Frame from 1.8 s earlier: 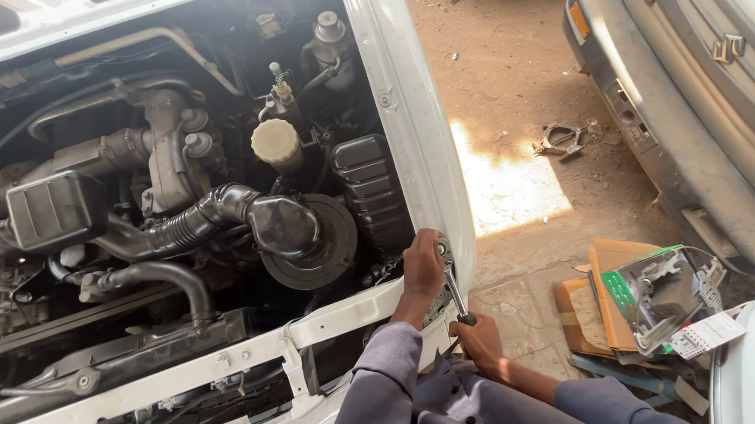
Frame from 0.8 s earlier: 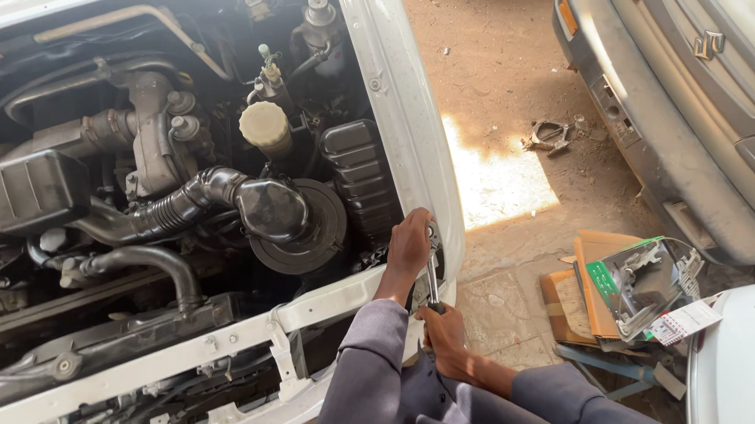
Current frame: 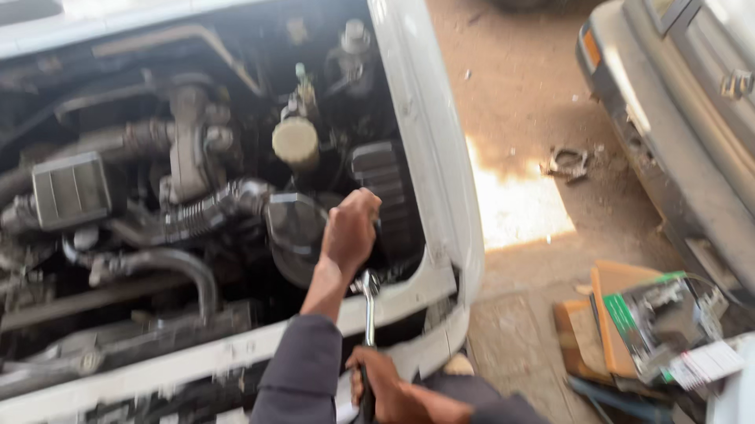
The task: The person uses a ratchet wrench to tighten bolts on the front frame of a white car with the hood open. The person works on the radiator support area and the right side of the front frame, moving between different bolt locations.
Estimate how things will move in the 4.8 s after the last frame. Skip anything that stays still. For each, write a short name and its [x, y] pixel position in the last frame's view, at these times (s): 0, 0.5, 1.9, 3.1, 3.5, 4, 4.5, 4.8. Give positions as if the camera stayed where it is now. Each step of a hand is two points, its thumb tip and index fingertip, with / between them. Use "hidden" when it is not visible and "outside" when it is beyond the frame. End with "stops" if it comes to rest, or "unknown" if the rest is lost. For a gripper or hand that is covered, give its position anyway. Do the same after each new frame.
chrome ratchet wrench with black grip: [369, 336] [376, 349] outside hidden outside outside outside outside
small chrome socket: [356, 286] [345, 288] hidden hidden outside outside outside outside
left hand: [371, 209]/[373, 210] [255, 363]/[269, 361] outside outside outside outside outside outside
right hand: [347, 362]/[356, 370] [362, 381]/[374, 389] [408, 358]/[414, 365] [233, 276]/[251, 276] [238, 272]/[250, 276] [233, 270]/[245, 273] [239, 265]/[251, 266] [222, 272]/[232, 269]

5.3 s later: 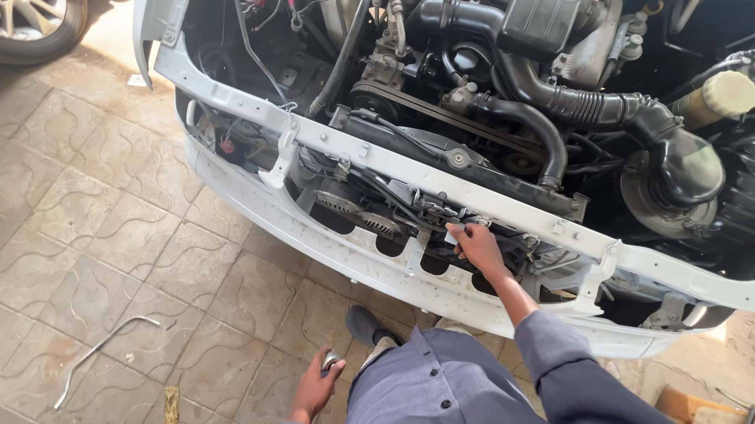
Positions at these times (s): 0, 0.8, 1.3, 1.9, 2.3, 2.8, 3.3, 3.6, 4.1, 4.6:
chrome ratchet wrench with black grip: [328, 364] [341, 353] [346, 353] [358, 352] [362, 362] [345, 374] [330, 405] outside [313, 377] [428, 296]
left hand: [344, 363]/[331, 351] [356, 346]/[346, 340] [361, 345]/[348, 340] [371, 344]/[356, 337] [377, 352]/[361, 345] [359, 358]/[342, 353] [350, 388]/[330, 375] [344, 409]/[323, 396] [325, 341]/[311, 326] [398, 242]/[406, 247]
right hand: [450, 226]/[457, 243] [453, 231]/[455, 247] [450, 236]/[450, 246] [451, 236]/[449, 243] [442, 239]/[445, 241] [445, 244]/[446, 247] [419, 233]/[419, 240] [418, 230]/[415, 235] [405, 282]/[405, 292] [418, 302]/[421, 313]

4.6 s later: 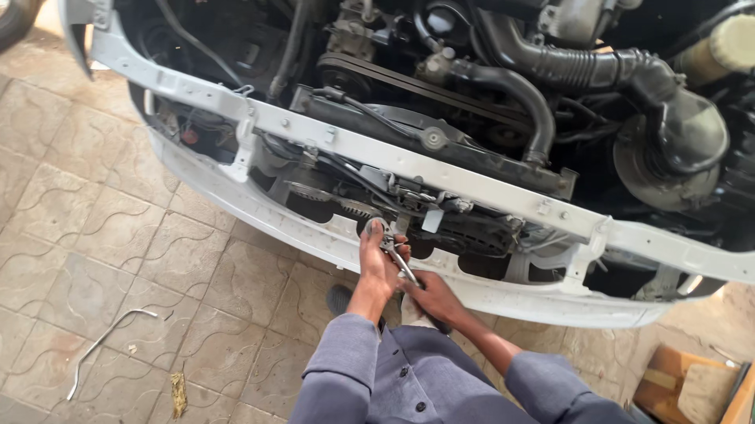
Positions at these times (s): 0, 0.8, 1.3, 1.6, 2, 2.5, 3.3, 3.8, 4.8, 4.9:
chrome ratchet wrench with black grip: [409, 274] [413, 275] [411, 277] [413, 275] [429, 269] [442, 260] [436, 255] [430, 268] [437, 250] [435, 249]
left hand: [374, 222]/[383, 226] [382, 226]/[399, 223] [382, 229]/[392, 236] [382, 228]/[393, 236] [387, 229]/[397, 234] [398, 229]/[398, 229] [396, 231]/[393, 231] [395, 233]/[387, 236] [401, 221]/[394, 227] [396, 225]/[390, 228]
right hand: [400, 281]/[405, 290] [410, 284]/[415, 292] [408, 285]/[416, 298] [411, 282]/[416, 294] [427, 275]/[432, 283] [441, 268]/[444, 269] [442, 266]/[444, 266] [431, 277]/[434, 281] [441, 260]/[442, 262] [442, 259]/[444, 259]

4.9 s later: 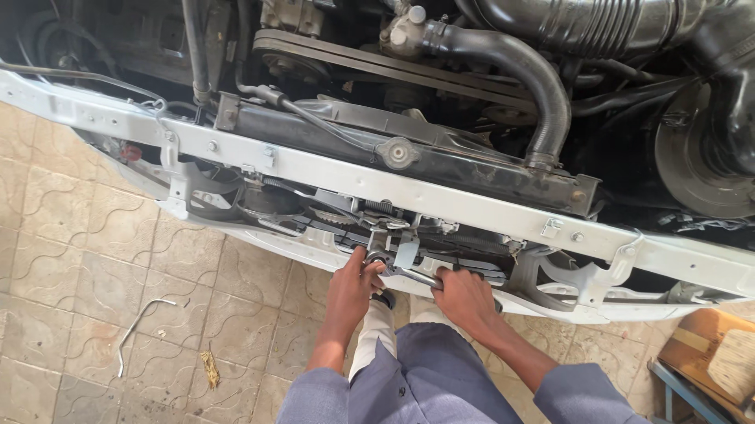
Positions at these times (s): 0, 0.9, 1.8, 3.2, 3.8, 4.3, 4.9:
chrome ratchet wrench with black grip: [427, 280] [434, 276] [427, 289] [493, 368] [510, 374] [511, 363] [439, 315]
left hand: [375, 261]/[370, 263] [379, 264]/[379, 269] [381, 263]/[379, 267] [383, 248]/[389, 242] [376, 250]/[382, 247] [377, 251]/[383, 251] [362, 240]/[381, 244]
right hand: [437, 286]/[441, 282] [444, 282]/[446, 275] [435, 297]/[441, 296] [484, 378]/[499, 392] [502, 381]/[514, 394] [501, 371]/[514, 385] [436, 323]/[450, 321]

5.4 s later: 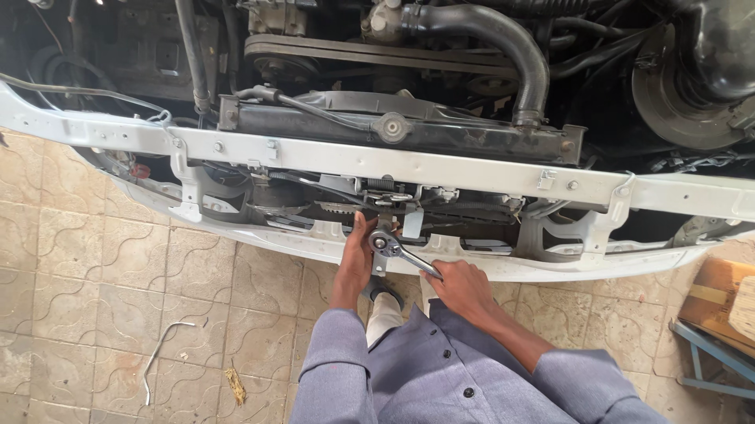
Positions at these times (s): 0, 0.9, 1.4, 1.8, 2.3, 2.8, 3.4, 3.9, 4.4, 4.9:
chrome ratchet wrench with black grip: [427, 269] [426, 264] [434, 276] [422, 297] [422, 298] [389, 323] [370, 393] outside outside outside
left hand: [358, 215]/[387, 220] [374, 216]/[378, 219] [342, 233]/[357, 230] [340, 273]/[364, 277] [332, 271]/[357, 265] [281, 325]/[313, 289] [294, 396]/[302, 355] outside/[341, 421] outside outside
right hand: [423, 273]/[434, 278] [431, 271]/[434, 273] [431, 284]/[440, 280] [442, 291]/[436, 286] [446, 302]/[436, 294] [399, 328]/[413, 314] [375, 389]/[400, 377] outside outside outside

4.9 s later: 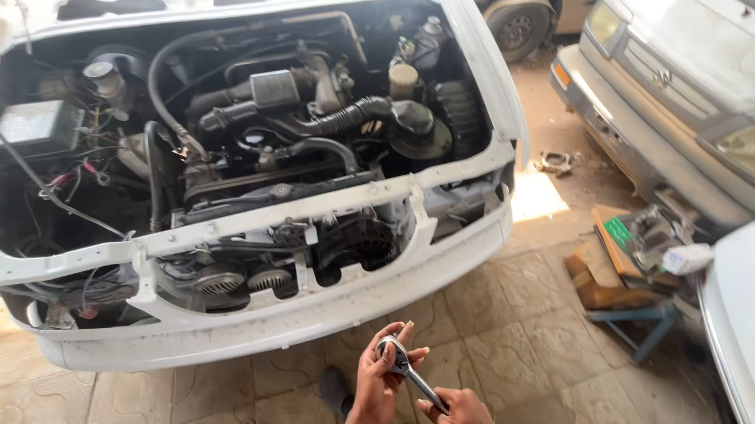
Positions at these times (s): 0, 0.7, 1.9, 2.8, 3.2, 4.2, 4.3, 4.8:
chrome ratchet wrench with black grip: [422, 386] [409, 348] [424, 285] [456, 231] [457, 234] [466, 231] [471, 233] [451, 291]
small chrome socket: hidden hidden [348, 200] [379, 160] [381, 162] [393, 144] stops
left hand: [387, 336]/[395, 319] [388, 283]/[401, 279] [357, 216]/[355, 202] [375, 183]/[369, 175] [376, 184]/[367, 178] [372, 183]/[358, 165] [372, 190]/[360, 175] [440, 242]/[444, 240]
right hand: [417, 398]/[432, 407] [410, 312]/[400, 317] [411, 276]/[413, 288] [442, 225]/[444, 236] [446, 228]/[444, 238] [454, 225]/[456, 238] [456, 225]/[459, 238] [444, 281]/[443, 288]

